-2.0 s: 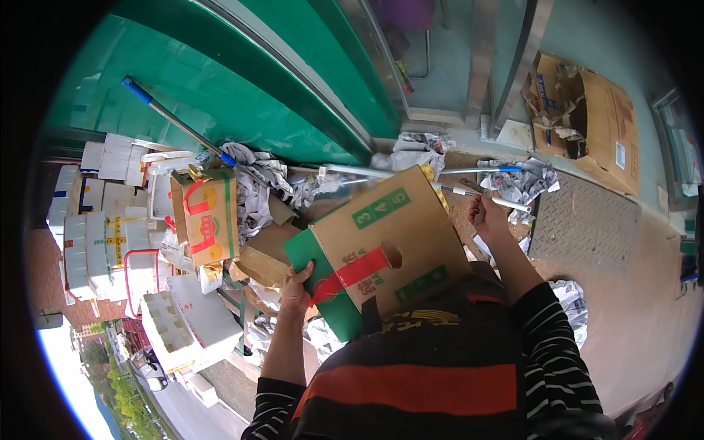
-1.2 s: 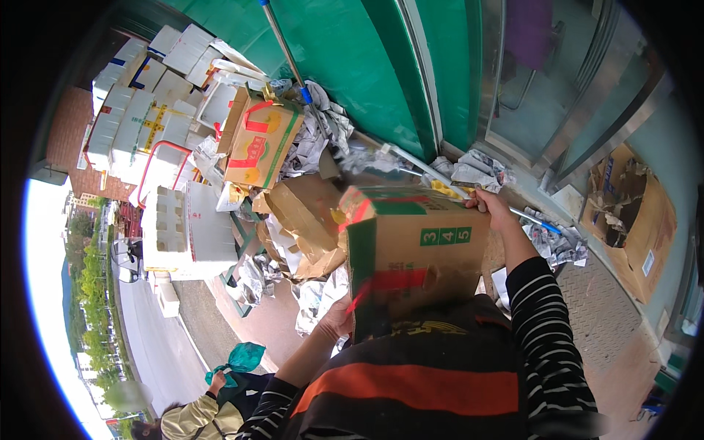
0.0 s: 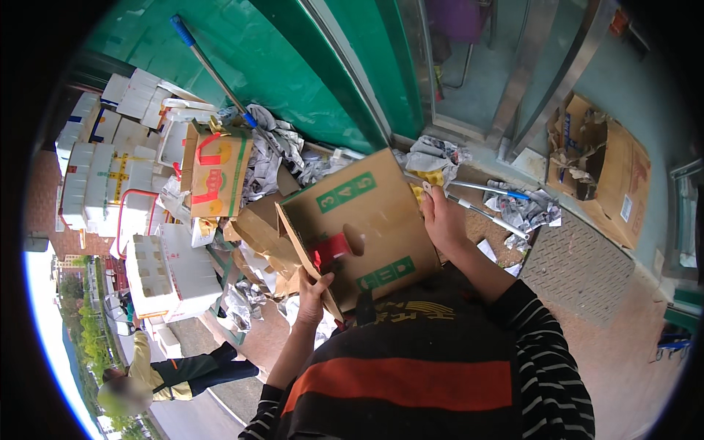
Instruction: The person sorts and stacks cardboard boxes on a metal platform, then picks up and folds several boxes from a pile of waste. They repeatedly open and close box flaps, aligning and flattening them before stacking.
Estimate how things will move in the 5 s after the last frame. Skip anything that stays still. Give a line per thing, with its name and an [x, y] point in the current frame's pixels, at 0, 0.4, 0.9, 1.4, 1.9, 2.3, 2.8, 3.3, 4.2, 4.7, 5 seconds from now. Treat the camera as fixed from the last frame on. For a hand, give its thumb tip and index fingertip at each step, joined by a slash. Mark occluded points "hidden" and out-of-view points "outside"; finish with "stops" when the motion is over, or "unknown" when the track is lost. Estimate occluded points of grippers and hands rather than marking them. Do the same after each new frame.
cardboard box with green flaps and 345 print: [359, 233] [363, 229] [365, 226] [381, 226] [382, 223] [382, 223] [368, 224] [362, 226] [366, 235] [377, 239] [375, 233]
small metal knife: [425, 188] [432, 190] [433, 209] [442, 217] [450, 225] [456, 231] [450, 230] hidden hidden hidden [477, 222]
left hand: [329, 276]/[319, 261] [334, 273]/[322, 257] [338, 271]/[325, 256] [362, 278]/[339, 258] [360, 274]/[336, 253] [359, 274]/[337, 255] [342, 266]/[326, 256] [341, 271]/[325, 260] [346, 291]/[324, 272] [356, 307]/[333, 277] [334, 267]/[327, 249]
right hand: [425, 197]/[430, 196] [433, 200]/[437, 198] [438, 217]/[442, 217] [453, 237]/[455, 241] [449, 242]/[450, 251] [465, 246]/[467, 244] [448, 239]/[453, 241] [437, 236]/[433, 247] [445, 258]/[447, 262] [457, 229]/[461, 232] [488, 229]/[490, 238]

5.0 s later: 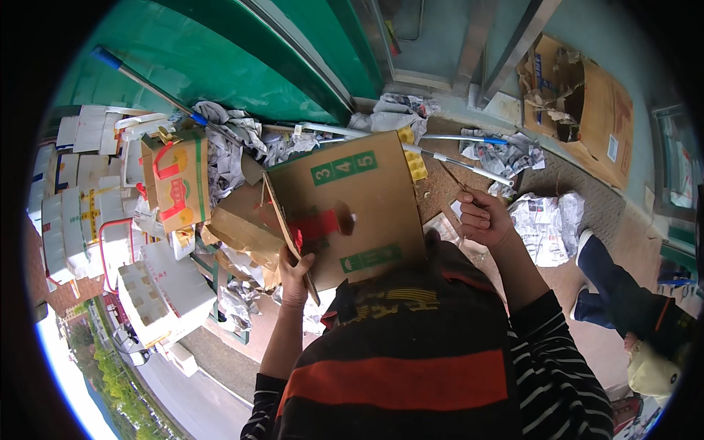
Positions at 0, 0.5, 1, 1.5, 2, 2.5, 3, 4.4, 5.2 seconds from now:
cardboard box with green flaps and 345 print: [347, 211] [329, 181] [360, 202] [363, 194] [361, 193] [341, 182] [345, 181] [336, 201] [348, 205]
small metal knife: [455, 183] [421, 50] [402, 100] [416, 94] [457, 57] [347, 163] [369, 176] [354, 177] [436, 189]
left hand: [310, 257]/[300, 239] [213, 240]/[231, 214] [246, 249]/[243, 237] [346, 284]/[331, 253] [345, 246]/[328, 253] [331, 230]/[321, 232] [331, 227]/[324, 226] [246, 265]/[243, 261] [337, 245]/[333, 239]
right hand: [469, 188]/[473, 199] [416, 59]/[408, 64] [407, 107]/[407, 113] [421, 101]/[424, 107] [452, 63]/[447, 77] [376, 172]/[388, 169] [389, 183]/[396, 180] [368, 191]/[372, 197] [445, 182]/[448, 176]

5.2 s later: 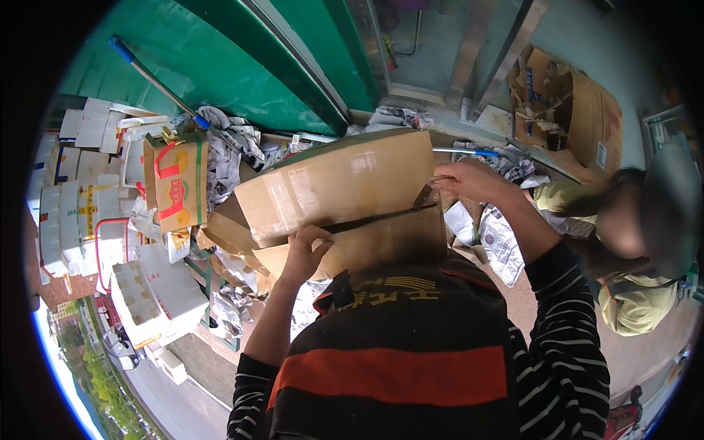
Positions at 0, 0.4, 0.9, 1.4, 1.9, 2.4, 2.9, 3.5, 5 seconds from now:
cardboard box with green flaps and 345 print: [343, 207] [337, 207] [347, 194] [348, 201] [349, 198] [354, 194] [331, 188] [351, 170] [533, 115]
small metal knife: [427, 190] [428, 192] [429, 197] [439, 181] [439, 165] [441, 165] [434, 156] [368, 180] hidden
left hand: [331, 245]/[328, 240] [328, 249]/[322, 243] [323, 259]/[324, 254] [332, 275]/[331, 270] [334, 280]/[336, 275] [333, 283]/[335, 279] [324, 260]/[325, 255] [328, 192]/[329, 182] [313, 304]/[312, 303]
right hand: [435, 183]/[438, 178] [444, 191]/[443, 186] [441, 206]/[448, 203] [440, 187]/[446, 186] [439, 168]/[445, 174] [454, 157]/[452, 168] [445, 156]/[436, 161] [406, 175]/[409, 170] [477, 150]/[475, 160]

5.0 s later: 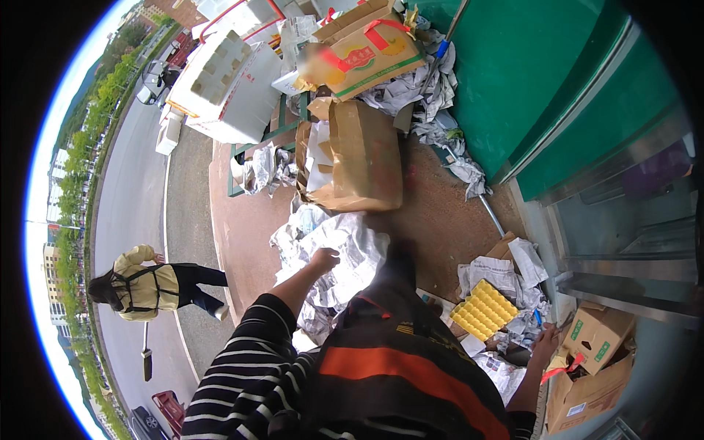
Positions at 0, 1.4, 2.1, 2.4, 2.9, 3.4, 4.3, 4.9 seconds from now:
small metal knife: hidden [495, 275] [556, 334] [546, 327] hidden hidden hidden [570, 326]
banana box with red tape: [361, 55] [361, 55] [361, 55] [361, 55] [389, 165] [390, 152] [498, 244] [494, 226]
worn brown box filled with cardboard scraps: [352, 154] [416, 166] [476, 257] [516, 314] stops
left hand: [339, 260]/[339, 257] [451, 178]/[449, 185] [508, 302]/[502, 299] [456, 250]/[455, 255] [358, 207]/[368, 218] [358, 151]/[361, 153] [396, 262]/[431, 237] [441, 207]/[452, 196]
right hand: [553, 325]/[544, 327] [487, 280]/[478, 286] [544, 338]/[533, 336] [535, 330]/[524, 329] [497, 290]/[488, 297] [487, 260]/[479, 267] [554, 281]/[546, 270] [560, 328]/[556, 309]

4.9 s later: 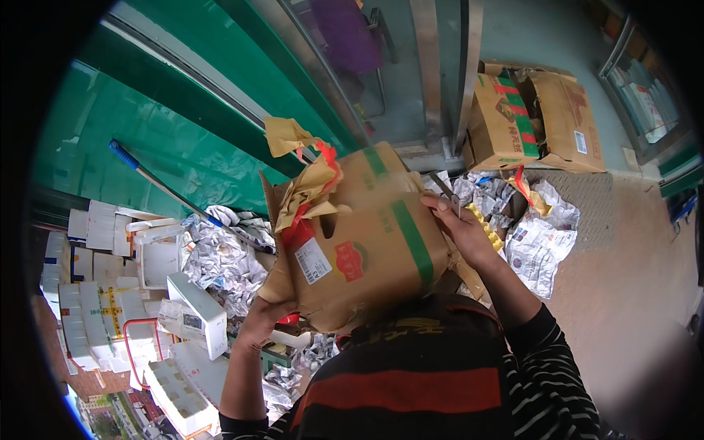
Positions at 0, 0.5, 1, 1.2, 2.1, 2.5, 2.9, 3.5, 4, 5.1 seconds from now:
small metal knife: [443, 190] [421, 236] [385, 222] [383, 239] [400, 252] [395, 229] [400, 236] [405, 244] [407, 255] hidden
banana box with red tape: [357, 236] [342, 282] [347, 281] stops
left hand: [296, 307]/[296, 291] [315, 341]/[319, 341] [328, 351]/[331, 351] [330, 352]/[331, 350] [331, 337]/[330, 335] stops
right hand: [439, 206]/[424, 204] [428, 239]/[430, 238] [388, 229]/[389, 226] [392, 244]/[394, 243] [410, 253]/[410, 254] [405, 232]/[410, 235] [403, 256]/[406, 258] [416, 246]/[421, 245] [417, 258]/[423, 256] [406, 242]/[406, 241]

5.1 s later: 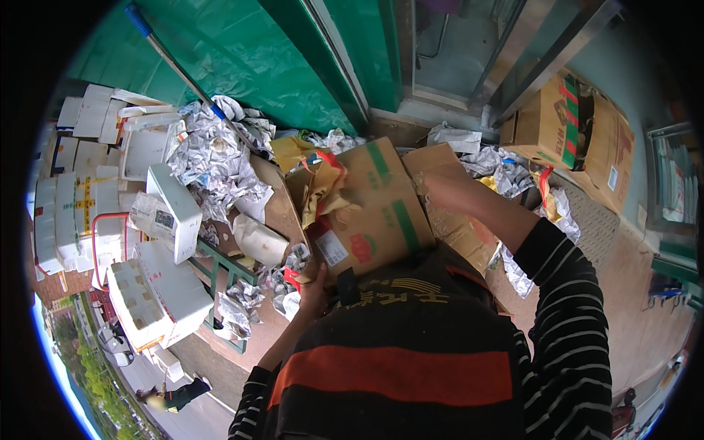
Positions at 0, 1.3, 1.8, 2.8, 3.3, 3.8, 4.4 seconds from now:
small metal knife: hidden hidden [440, 130] [497, 108] [506, 97] [475, 180] hidden
banana box with red tape: [361, 211] [354, 204] [336, 197] [419, 173] [419, 163] [420, 168] [419, 162]
left hand: [323, 265]/[320, 260] [336, 261]/[333, 260] [291, 245]/[285, 239] [343, 149]/[321, 130] [429, 254]/[444, 233] [435, 238]/[445, 230] [436, 235]/[445, 229]
right hand: [438, 193]/[437, 191] [409, 171]/[411, 170] [461, 131]/[467, 132] [496, 118]/[478, 119] [501, 100]/[496, 104] [495, 179]/[500, 182] [514, 174]/[518, 177]

